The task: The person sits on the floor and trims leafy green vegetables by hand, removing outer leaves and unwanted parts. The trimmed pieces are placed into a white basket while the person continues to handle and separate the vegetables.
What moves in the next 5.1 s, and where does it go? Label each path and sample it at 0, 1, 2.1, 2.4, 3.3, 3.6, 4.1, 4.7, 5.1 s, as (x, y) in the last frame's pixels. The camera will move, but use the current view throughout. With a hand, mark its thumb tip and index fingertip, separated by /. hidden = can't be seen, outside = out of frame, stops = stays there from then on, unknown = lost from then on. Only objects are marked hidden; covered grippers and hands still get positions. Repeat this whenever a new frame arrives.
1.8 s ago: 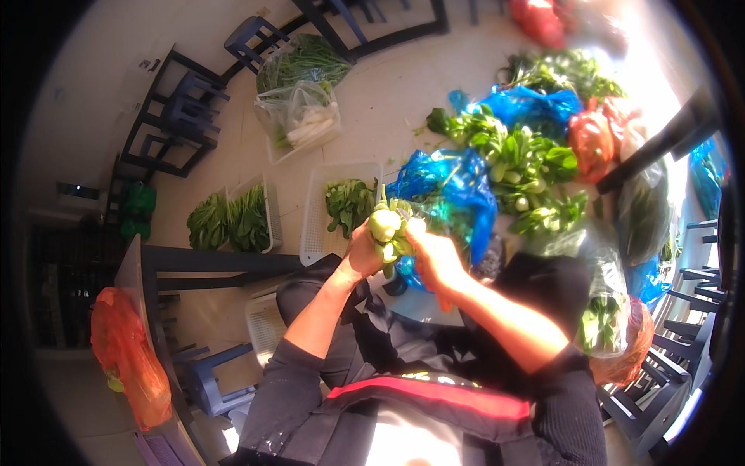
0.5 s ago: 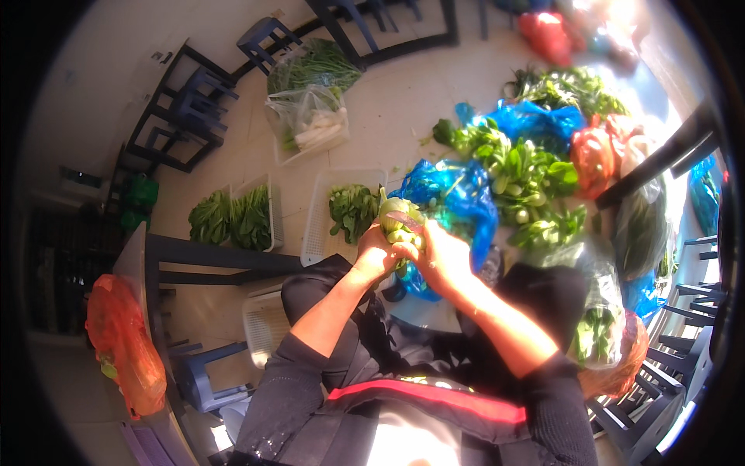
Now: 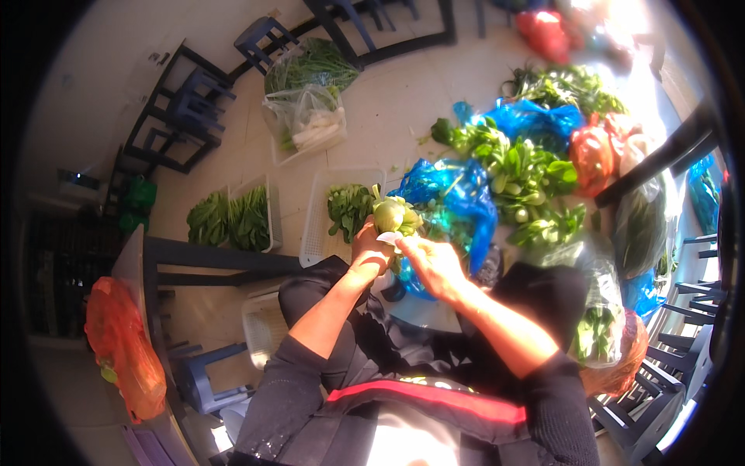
bunch of bok choy: (393, 219) (403, 222) (396, 226) (398, 224) (403, 228) (408, 258) (398, 262) (371, 240) (385, 231)
small knife with orange handle: (403, 245) (415, 234) (414, 224) (414, 228) (443, 223) (428, 236) (428, 252) (454, 210) (434, 244)
left hand: (398, 230)/(390, 220) (397, 230)/(389, 219) (417, 248)/(408, 221) (417, 247)/(406, 223) (411, 256)/(410, 224) (406, 281)/(423, 244) (403, 270)/(419, 252) (353, 220)/(387, 212) (360, 205)/(394, 199)
right hand: (402, 242)/(402, 248) (407, 244)/(405, 235) (411, 244)/(422, 237) (413, 245)/(422, 238) (435, 231)/(458, 238) (417, 277)/(445, 247) (419, 280)/(442, 255) (441, 231)/(463, 230) (418, 267)/(447, 253)

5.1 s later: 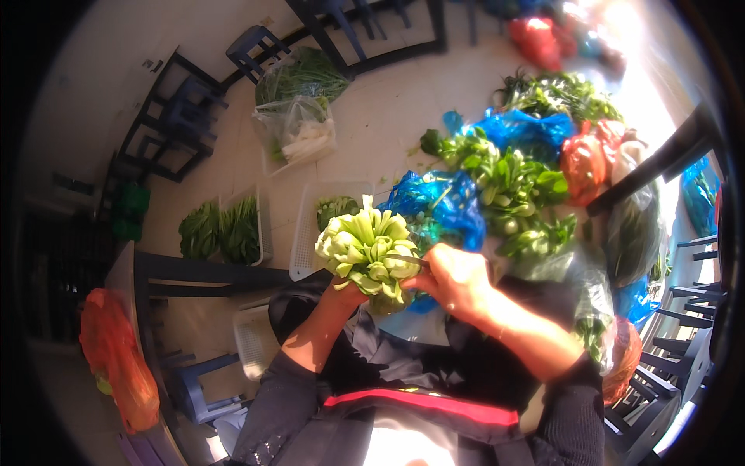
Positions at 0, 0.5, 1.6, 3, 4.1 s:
bunch of bok choy: (369, 250) (372, 248) (342, 218) (346, 209) (346, 209)
small knife with orange handle: (419, 262) (416, 254) (503, 201) (513, 231) (514, 261)
left hand: (345, 223)/(379, 217) (379, 244)/(398, 230) (338, 219)/(314, 206) (489, 256)/(492, 237) (503, 239)/(499, 222)
right hand: (402, 286)/(432, 271) (400, 263)/(426, 260) (492, 214)/(496, 216) (507, 239)/(518, 225) (506, 259)/(518, 239)

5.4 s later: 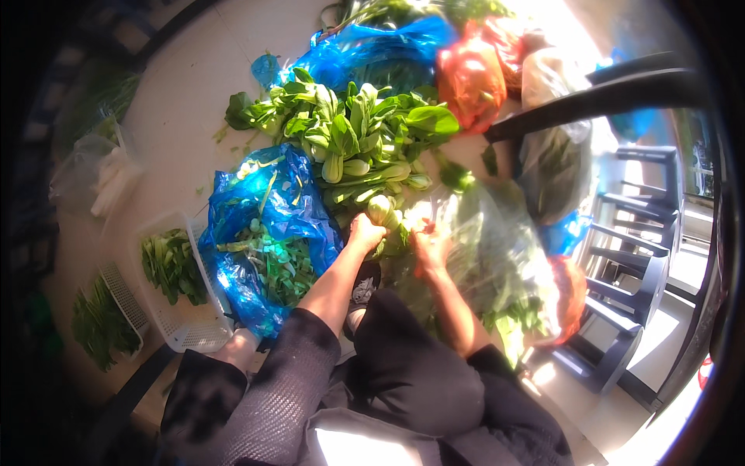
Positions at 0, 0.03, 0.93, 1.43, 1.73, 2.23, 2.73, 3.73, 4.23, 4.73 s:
small knife with orange handle: hidden hidden (401, 232) (384, 231) (349, 205) (395, 150) (362, 133) (244, 398) (214, 428) (194, 420)
bunch of bok choy: (389, 221) (387, 220) (322, 235) (339, 238) (294, 236) (306, 241) (297, 243) (134, 331) (115, 363) (129, 375)
left hand: (383, 231)/(376, 218) (381, 231)/(374, 220) (334, 245)/(332, 224) (354, 269)/(343, 196) (298, 253)/(300, 217) (303, 259)/(308, 225) (296, 265)/(302, 224) (169, 398)/(126, 331) (133, 380)/(126, 346) (174, 406)/(139, 360)
right hand: (413, 224)/(420, 218) (413, 224)/(420, 218) (400, 178)/(397, 183) (368, 232)/(373, 209) (316, 186)/(301, 168) (379, 146)/(376, 143) (345, 142)/(342, 132) (157, 373)/(138, 346) (155, 438)/(119, 363) (175, 418)/(156, 406)

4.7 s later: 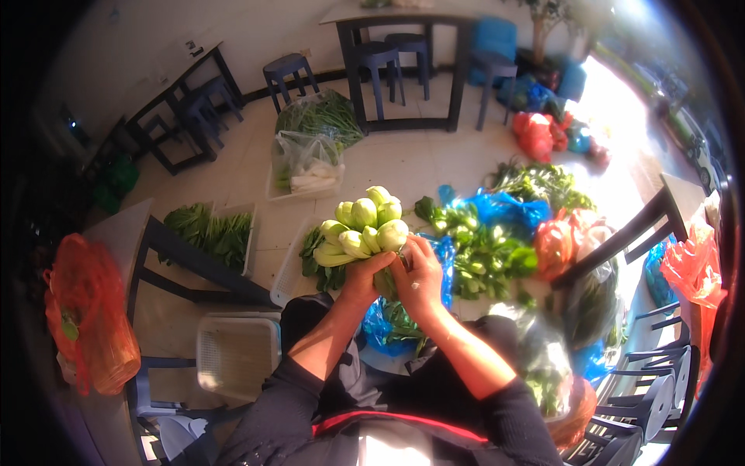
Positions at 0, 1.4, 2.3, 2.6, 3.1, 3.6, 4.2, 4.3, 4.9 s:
small knife with orange handle: (406, 261) (409, 270) (392, 265) (402, 263) (398, 294) (401, 253) (389, 260) (385, 262) (411, 258)
bunch of bok choy: (364, 233) (360, 250) (347, 248) (363, 258) (362, 259) (359, 246) (368, 252) (366, 253) (367, 277)
left hand: (389, 256)/(389, 231) (377, 276)/(378, 253) (372, 265)/(360, 239) (335, 239)/(363, 230) (331, 242)/(359, 232) (332, 244)/(357, 223) (367, 249)/(364, 226) (341, 245)/(362, 230) (342, 249)/(364, 250)
right hand: (390, 257)/(402, 239) (387, 276)/(407, 275) (396, 266)/(389, 291) (392, 261)/(394, 276) (392, 254)/(385, 284) (380, 273)/(402, 273) (379, 268)/(379, 281) (379, 268)/(373, 282) (392, 271)/(407, 286)

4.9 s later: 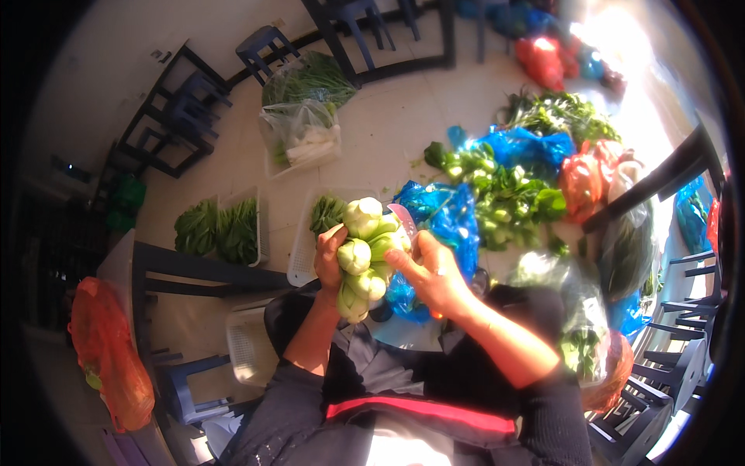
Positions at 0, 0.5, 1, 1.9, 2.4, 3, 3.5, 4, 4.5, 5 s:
small knife with orange handle: (409, 230) (396, 245) (395, 264) (387, 259) (399, 252) (397, 280) (407, 293) (425, 260) (458, 249) (402, 265)
bunch of bok choy: (368, 253) (364, 253) (341, 245) (342, 250) (338, 285) (340, 282) (337, 281) (337, 285) (342, 287) (364, 299)
left hand: (333, 228)/(360, 223) (332, 227)/(358, 220) (316, 242)/(340, 219) (356, 287)/(353, 247) (310, 254)/(343, 258) (315, 270)/(342, 262) (306, 287)/(325, 264) (320, 307)/(344, 268) (333, 312)/(361, 275) (333, 307)/(370, 284)
right hand: (385, 253)/(411, 262) (384, 255)/(376, 258) (390, 271)/(394, 284) (382, 271)/(398, 278) (384, 291)/(418, 284) (378, 286)/(392, 295) (390, 271)/(405, 310) (406, 260)/(430, 270) (434, 249)/(440, 237) (392, 302)/(422, 283)

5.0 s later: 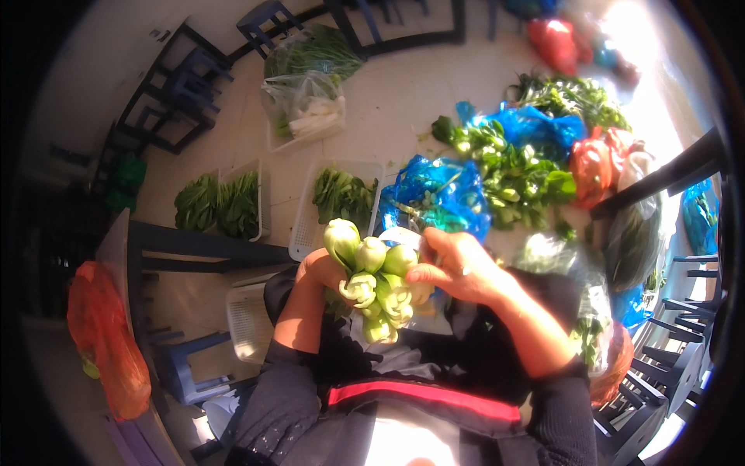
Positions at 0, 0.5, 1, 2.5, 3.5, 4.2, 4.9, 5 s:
small knife with orange handle: (414, 241) (411, 239) (419, 230) (414, 241) (436, 242) (414, 233) (422, 216) (430, 210)
bunch of bok choy: (371, 275) (374, 268) (385, 247) (400, 250) (400, 247) (404, 216) (384, 203) (376, 201)
left hand: (339, 283)/(378, 259) (361, 295)/(386, 257) (391, 270)/(398, 228) (404, 261)/(401, 241) (389, 261)/(388, 237) (408, 238)/(405, 211) (407, 221)/(393, 194) (407, 217)/(395, 190)
right hand: (402, 280)/(433, 261) (402, 253)/(425, 261) (401, 250)/(430, 255) (393, 269)/(422, 244) (424, 238)/(427, 249) (399, 249)/(410, 214) (411, 239)/(420, 218) (414, 235)/(426, 211)

